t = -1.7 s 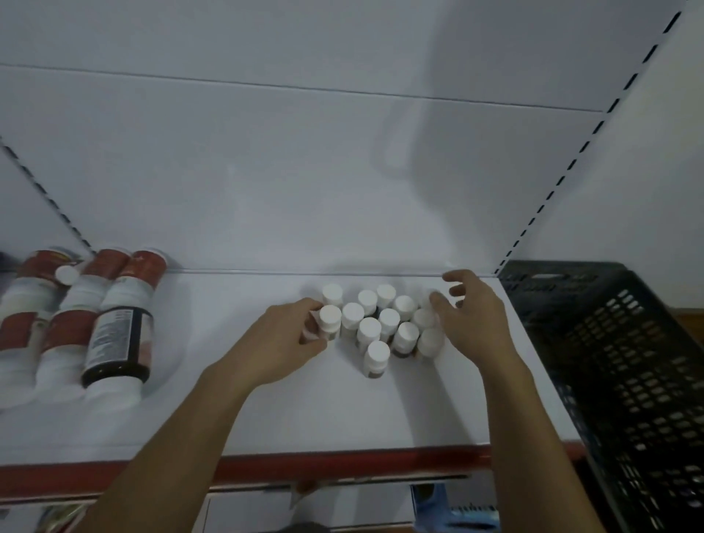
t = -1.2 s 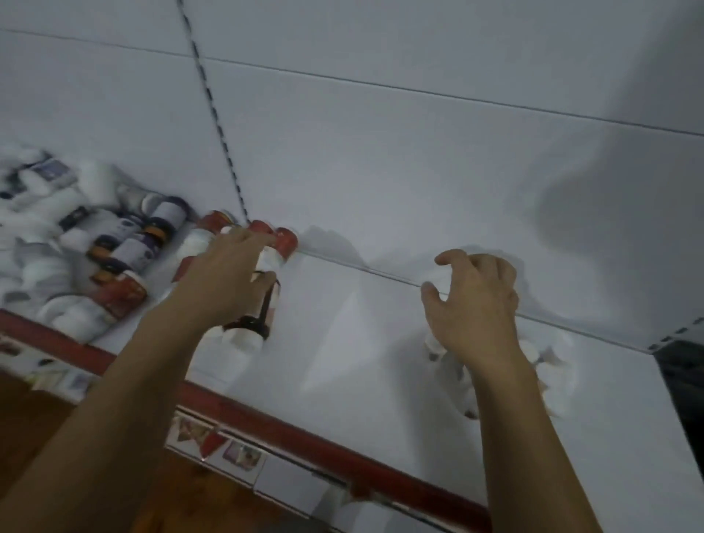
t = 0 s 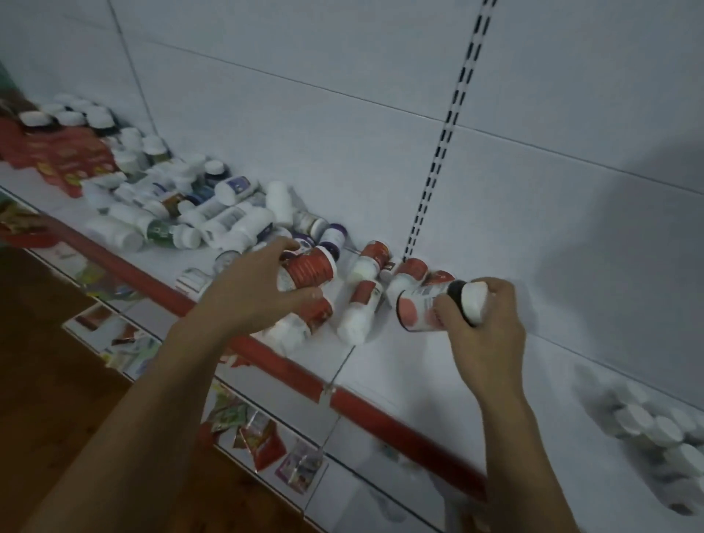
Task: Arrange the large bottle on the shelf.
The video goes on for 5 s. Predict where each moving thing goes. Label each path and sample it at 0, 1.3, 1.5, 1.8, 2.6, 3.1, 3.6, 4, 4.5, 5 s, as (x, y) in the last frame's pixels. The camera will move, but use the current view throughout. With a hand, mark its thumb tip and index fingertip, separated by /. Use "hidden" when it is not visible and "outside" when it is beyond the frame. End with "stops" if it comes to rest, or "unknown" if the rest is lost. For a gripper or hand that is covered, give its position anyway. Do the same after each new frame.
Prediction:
large dark bottle with white cap: (440, 304) outside outside outside (44, 102) (53, 97) stops
white bottle with red label: (303, 270) outside outside outside outside (22, 99) stops
left hand: (322, 291)/(301, 247) outside outside outside (4, 112)/outside (1, 95)/(19, 80) (45, 80)/(70, 65) (139, 175)/(170, 165) (265, 257)/(290, 250) (277, 329)/(308, 332)
right hand: (438, 302)/(467, 288) outside outside outside (27, 83)/(40, 80) (41, 74)/(57, 69) (109, 125)/(129, 121) (133, 241)/(166, 246) (268, 348)/(299, 354) (337, 307)/(369, 305)

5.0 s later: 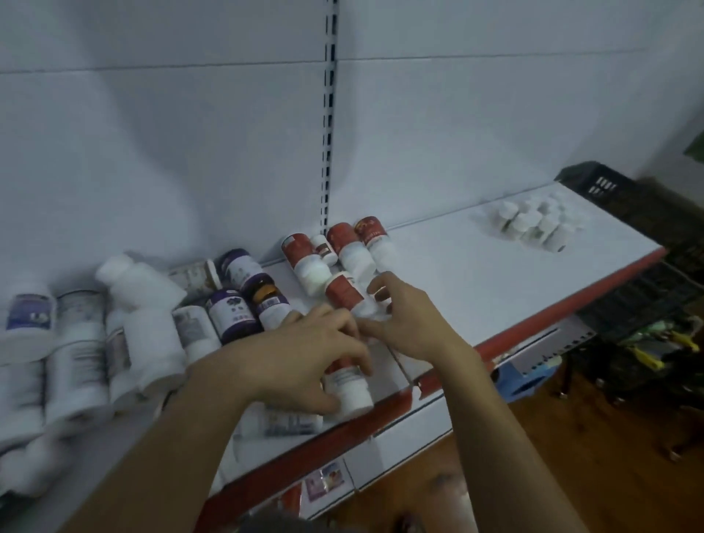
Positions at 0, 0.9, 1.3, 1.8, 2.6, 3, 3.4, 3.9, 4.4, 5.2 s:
white bottle with red label: (347, 382) (277, 324) hidden hidden hidden hidden hidden hidden hidden hidden
white bottle with red label: (350, 297) (368, 253) (110, 332) hidden hidden hidden hidden hidden hidden hidden
left hand: (348, 398)/(376, 367) (299, 318)/(259, 282) unknown
right hand: (351, 323)/(368, 294) (362, 252)/(360, 226) (51, 369)/(77, 299) unknown

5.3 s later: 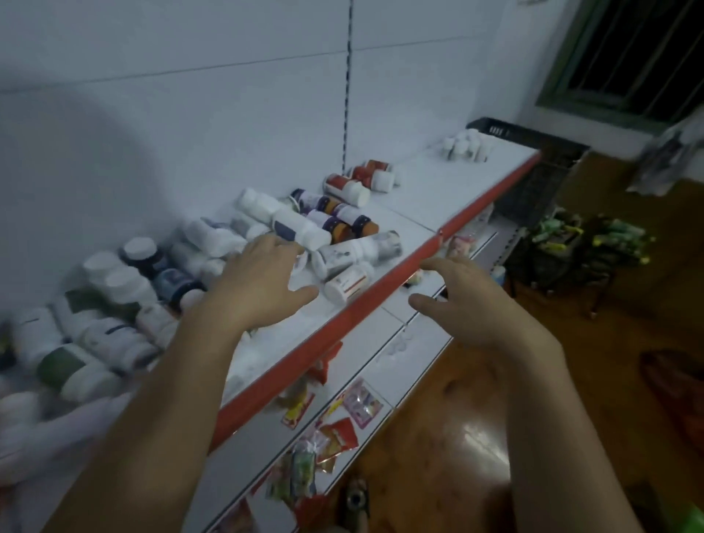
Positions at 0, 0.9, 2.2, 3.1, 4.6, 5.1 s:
white bottle with red label: (347, 189) (350, 191) (309, 176) hidden hidden hidden
white bottle with red label: (372, 178) (372, 178) (370, 153) outside hidden hidden
left hand: (318, 287)/(302, 246) (343, 205)/(353, 172) (285, 149)/(285, 158) unknown
right hand: (406, 294)/(415, 263) (407, 179)/(401, 162) (369, 125)/(363, 130) outside unknown

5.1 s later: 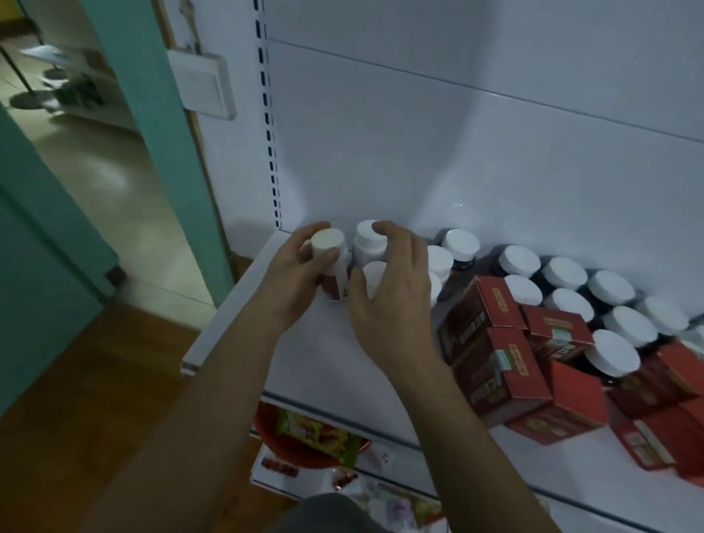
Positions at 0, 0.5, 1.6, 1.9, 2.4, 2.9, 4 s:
white bottle with red label: (330, 264) (344, 265) stops
left hand: (337, 251)/(330, 231) (342, 215)/(341, 194) outside outside outside outside outside
right hand: (359, 270)/(377, 227) (515, 264)/(533, 232) outside outside outside outside outside

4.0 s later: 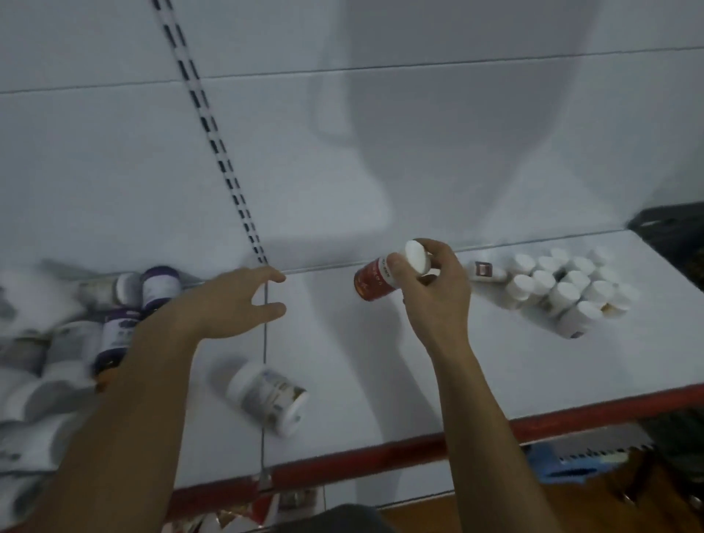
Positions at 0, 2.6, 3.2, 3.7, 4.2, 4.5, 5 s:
white bottle with red label: (391, 270) outside outside stops
left hand: (285, 304)/(286, 275) outside outside outside outside outside outside
right hand: (394, 255)/(411, 243) outside outside outside outside outside outside

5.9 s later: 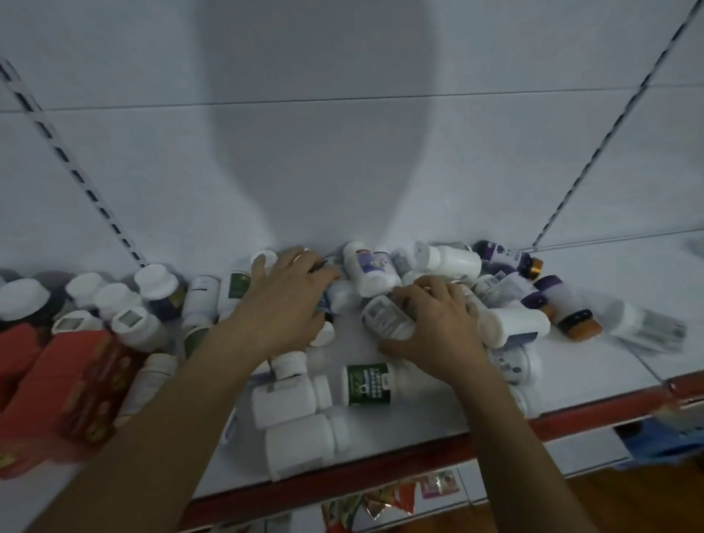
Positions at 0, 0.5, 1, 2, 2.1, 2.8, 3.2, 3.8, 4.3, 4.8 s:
white bottle with grey print and stickered cap: (388, 319) (444, 292) (466, 254) (17, 333) (84, 311) (175, 335) (164, 338) (174, 340) stops
white bottle with printed white label: hidden (389, 274) (354, 270) outside outside outside (20, 302) (142, 357) (139, 368) (139, 368)
white bottle with dark blue label: (160, 290) (160, 290) (160, 290) (160, 290) (160, 290) (160, 290) (160, 290) (160, 290) (122, 285) (81, 279)
left hand: (324, 308)/(339, 269) (352, 293)/(372, 289) (360, 291)/(360, 264) outside outside outside (20, 308)/(8, 253) (133, 370)/(152, 323) (62, 285)/(72, 261) (69, 279)/(64, 253)
right hand: (379, 346)/(396, 296) (437, 315)/(457, 284) (445, 268)/(479, 246) (20, 319)/(35, 270) (86, 300)/(102, 260) (170, 341)/(183, 309) (164, 359)/(164, 312) (196, 279)/(186, 259) (107, 287)/(140, 282) (92, 300)/(123, 281)

